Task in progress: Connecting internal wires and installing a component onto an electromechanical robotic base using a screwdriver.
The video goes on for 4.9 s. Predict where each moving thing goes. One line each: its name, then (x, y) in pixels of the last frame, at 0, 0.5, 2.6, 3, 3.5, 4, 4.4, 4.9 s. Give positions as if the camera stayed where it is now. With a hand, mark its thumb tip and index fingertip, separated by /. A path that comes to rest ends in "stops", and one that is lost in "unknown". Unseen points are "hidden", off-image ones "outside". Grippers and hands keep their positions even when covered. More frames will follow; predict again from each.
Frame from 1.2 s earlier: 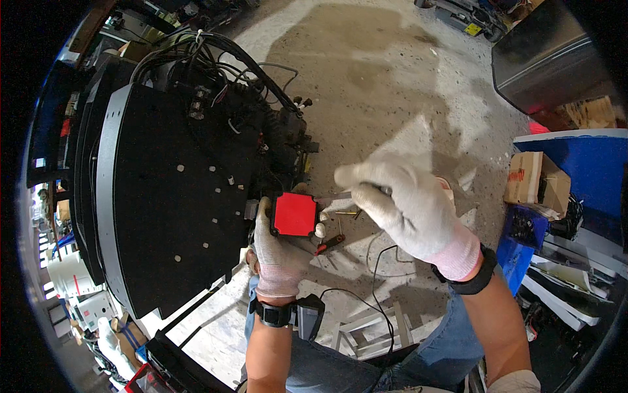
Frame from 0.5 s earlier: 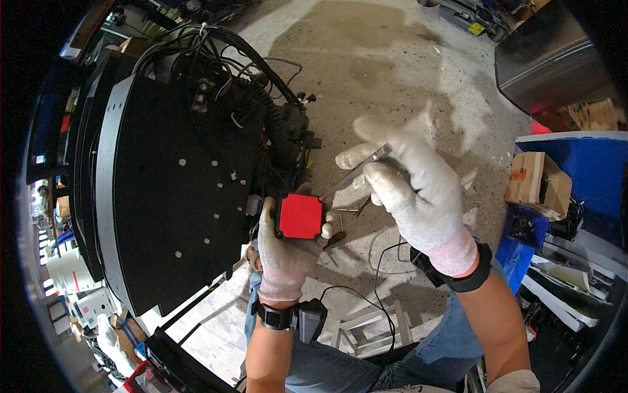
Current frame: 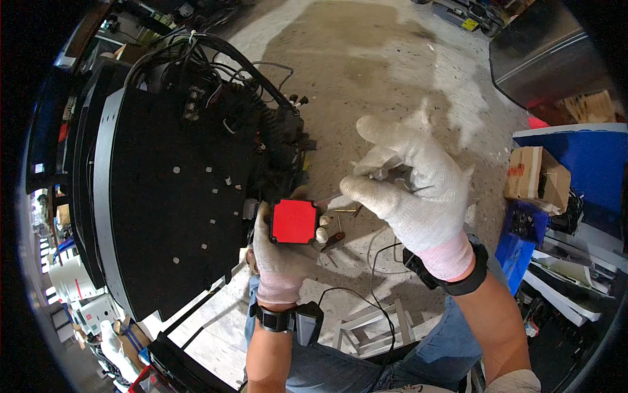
slim silver screwdriver: (366, 177) (348, 180) (356, 176) (359, 170) (341, 170) (346, 181) stops
right hand: (349, 189)/(359, 145) (355, 185)/(366, 155) (348, 179)/(362, 145) (347, 185)/(352, 163) (346, 180)/(354, 150) (332, 198)/(336, 152) (332, 192)/(334, 158) (333, 191)/(335, 157)

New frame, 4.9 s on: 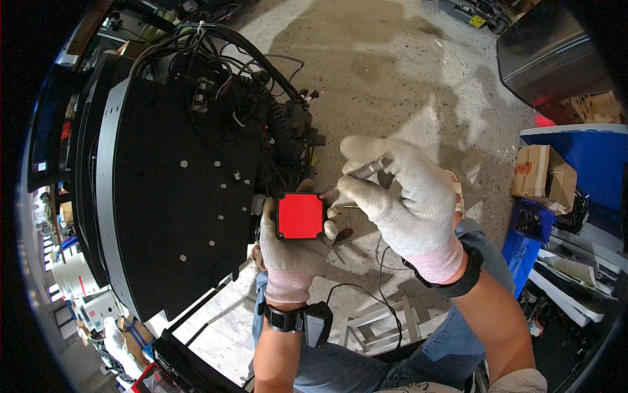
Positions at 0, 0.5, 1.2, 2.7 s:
right hand: (349, 186)/(352, 151) (344, 187)/(352, 145) (354, 175)/(355, 130) (343, 180)/(348, 121)

